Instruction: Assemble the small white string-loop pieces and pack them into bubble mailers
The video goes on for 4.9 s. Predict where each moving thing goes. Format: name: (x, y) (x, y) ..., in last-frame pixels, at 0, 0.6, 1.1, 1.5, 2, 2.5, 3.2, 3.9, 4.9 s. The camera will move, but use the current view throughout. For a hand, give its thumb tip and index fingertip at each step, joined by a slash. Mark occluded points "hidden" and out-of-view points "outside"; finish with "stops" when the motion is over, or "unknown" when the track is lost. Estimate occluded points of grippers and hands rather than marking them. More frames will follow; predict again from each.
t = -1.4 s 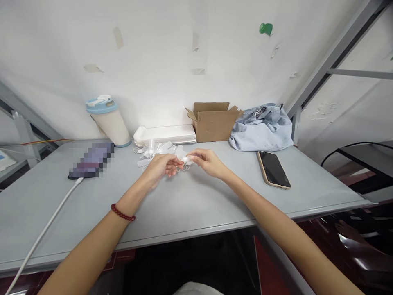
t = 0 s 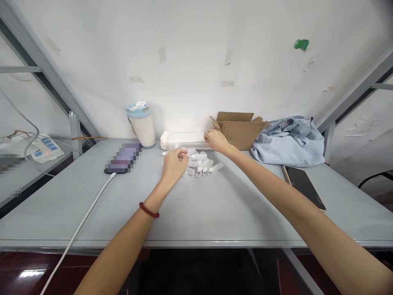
white bubble mailer: (187, 138) (200, 147) (235, 165) (239, 163) (241, 164) (237, 165) (243, 163) (242, 170) (245, 169)
small white string-loop piece: hidden hidden hidden (177, 151) (167, 138) (200, 155) hidden hidden hidden
small white string-loop piece: hidden hidden hidden hidden hidden hidden (188, 156) (205, 163) hidden
left hand: (186, 156)/(189, 154) (176, 149)/(175, 148) (206, 162)/(203, 163) (180, 148)/(178, 151) (175, 143)/(168, 137) (199, 151)/(196, 152) (190, 158)/(190, 159) (204, 161)/(206, 159) (192, 153)/(193, 154)
right hand: (209, 139)/(206, 142) (228, 158)/(224, 155) (218, 177)/(214, 155) (223, 167)/(217, 156) (224, 169)/(219, 153) (219, 170)/(217, 153) (225, 164)/(224, 149) (219, 172)/(214, 158) (223, 169)/(219, 155)

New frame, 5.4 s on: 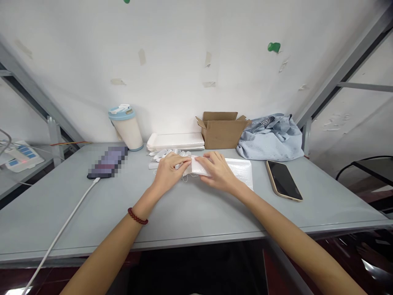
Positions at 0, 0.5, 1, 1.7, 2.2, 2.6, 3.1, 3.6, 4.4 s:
white bubble mailer: (221, 170) (224, 169) (214, 171) (215, 161) (228, 159) (229, 155) (232, 157) (238, 136) (231, 158)
left hand: (190, 162)/(194, 161) (191, 168)/(196, 175) (193, 172)/(190, 171) (169, 149)/(169, 150) unknown
right hand: (203, 174)/(196, 160) (203, 173)/(196, 160) (200, 179)/(193, 162) (206, 165)/(195, 158) (207, 161)/(200, 153) (210, 161)/(203, 151) (208, 162)/(204, 160) (217, 149)/(226, 128) (209, 169)/(208, 152)

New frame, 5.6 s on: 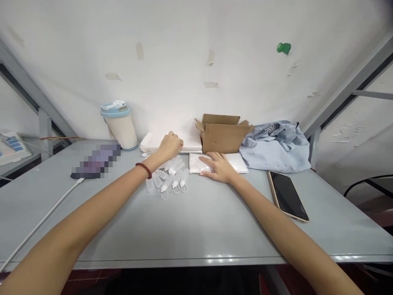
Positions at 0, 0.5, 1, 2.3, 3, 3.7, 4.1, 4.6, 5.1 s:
white bubble mailer: (172, 143) (171, 144) (174, 153) (203, 164) (223, 167) (216, 173) (224, 174) stops
small white string-loop piece: hidden hidden hidden hidden (174, 168) (179, 160) hidden hidden hidden
left hand: (181, 146)/(181, 148) (180, 150)/(178, 154) (195, 164)/(192, 168) (184, 167)/(171, 177) (172, 173)/(167, 177) (176, 164)/(183, 160) (186, 184)/(181, 187) (181, 185)/(178, 190) (180, 186)/(179, 190)
right hand: (200, 174)/(199, 158) (199, 174)/(200, 157) (200, 166)/(204, 146) (194, 181)/(187, 164) (208, 167)/(205, 153) (201, 173)/(197, 158) (206, 169)/(205, 156) stops

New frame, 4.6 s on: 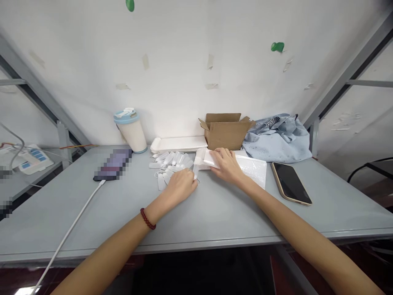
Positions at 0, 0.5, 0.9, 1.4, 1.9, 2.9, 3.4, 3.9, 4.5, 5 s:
white bubble mailer: (233, 166) (234, 166) (233, 165) (228, 164) (226, 169) (229, 166) (228, 168) (218, 172) (208, 165) (209, 168)
small white string-loop piece: (196, 173) (197, 171) (191, 160) (190, 164) hidden hidden hidden hidden hidden hidden
small white string-loop piece: hidden hidden (185, 185) (185, 185) (185, 185) (191, 161) (193, 162) hidden hidden hidden
left hand: (192, 180)/(190, 185) (191, 181)/(191, 185) (187, 169)/(186, 172) (184, 165)/(186, 168) (193, 168)/(198, 169) (191, 158)/(185, 157) (192, 160)/(188, 155) (201, 176)/(193, 175) (198, 167)/(199, 161) (198, 171)/(196, 169)
right hand: (213, 166)/(210, 154) (213, 165)/(211, 153) (213, 165)/(210, 153) (212, 169)/(206, 156) (208, 174)/(200, 162) (210, 169)/(205, 156) (209, 171)/(202, 159) (204, 182)/(195, 164) (212, 172)/(202, 152) (210, 173)/(196, 161)

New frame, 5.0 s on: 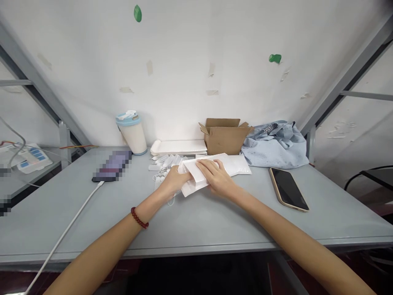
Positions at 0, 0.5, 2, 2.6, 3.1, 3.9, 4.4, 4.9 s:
white bubble mailer: (208, 171) (224, 167) (236, 167) (225, 158) (224, 158) stops
white bubble mailer: (179, 146) (179, 146) (179, 146) (179, 146) (179, 146) (179, 147) (197, 160) (192, 155)
left hand: (197, 175)/(194, 173) (193, 162)/(195, 166) (206, 167)/(204, 165) (197, 162)/(196, 161) (179, 151)/(180, 152) (178, 151)/(181, 153) (200, 174)/(201, 179) (175, 154)/(175, 155)
right hand: (209, 177)/(195, 165) (210, 170)/(198, 161) (213, 173)/(208, 169) (223, 167)/(211, 162) (216, 171)/(212, 163) (213, 170)/(212, 157) (216, 165)/(210, 165) (215, 167)/(209, 167)

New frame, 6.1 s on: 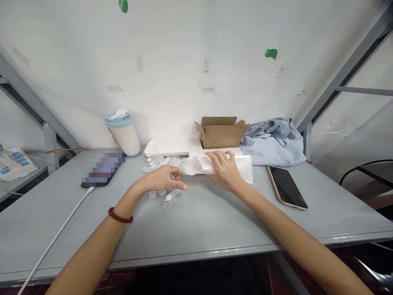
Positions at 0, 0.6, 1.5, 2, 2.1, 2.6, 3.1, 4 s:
white bubble mailer: (220, 166) (226, 174) (227, 174) (227, 174) (227, 174) (228, 177) (228, 178) (232, 173)
small white string-loop piece: (173, 193) (180, 160) hidden hidden hidden hidden hidden hidden
small white string-loop piece: hidden hidden (165, 162) (181, 160) (182, 161) (191, 168) hidden hidden
small white string-loop piece: hidden hidden hidden (187, 196) (192, 194) (192, 194) (192, 194) (198, 190)
left hand: (187, 188)/(184, 182) (178, 154)/(172, 153) (166, 166)/(163, 163) (185, 163)/(182, 162) (185, 162)/(179, 162) (192, 166)/(190, 166) (196, 171)/(196, 180) (198, 193)/(200, 186)
right hand: (207, 169)/(205, 155) (205, 175)/(208, 151) (204, 173)/(208, 152) (204, 173)/(208, 153) (204, 173)/(208, 152) (202, 177)/(202, 157) (203, 177)/(200, 161) (207, 169)/(209, 154)

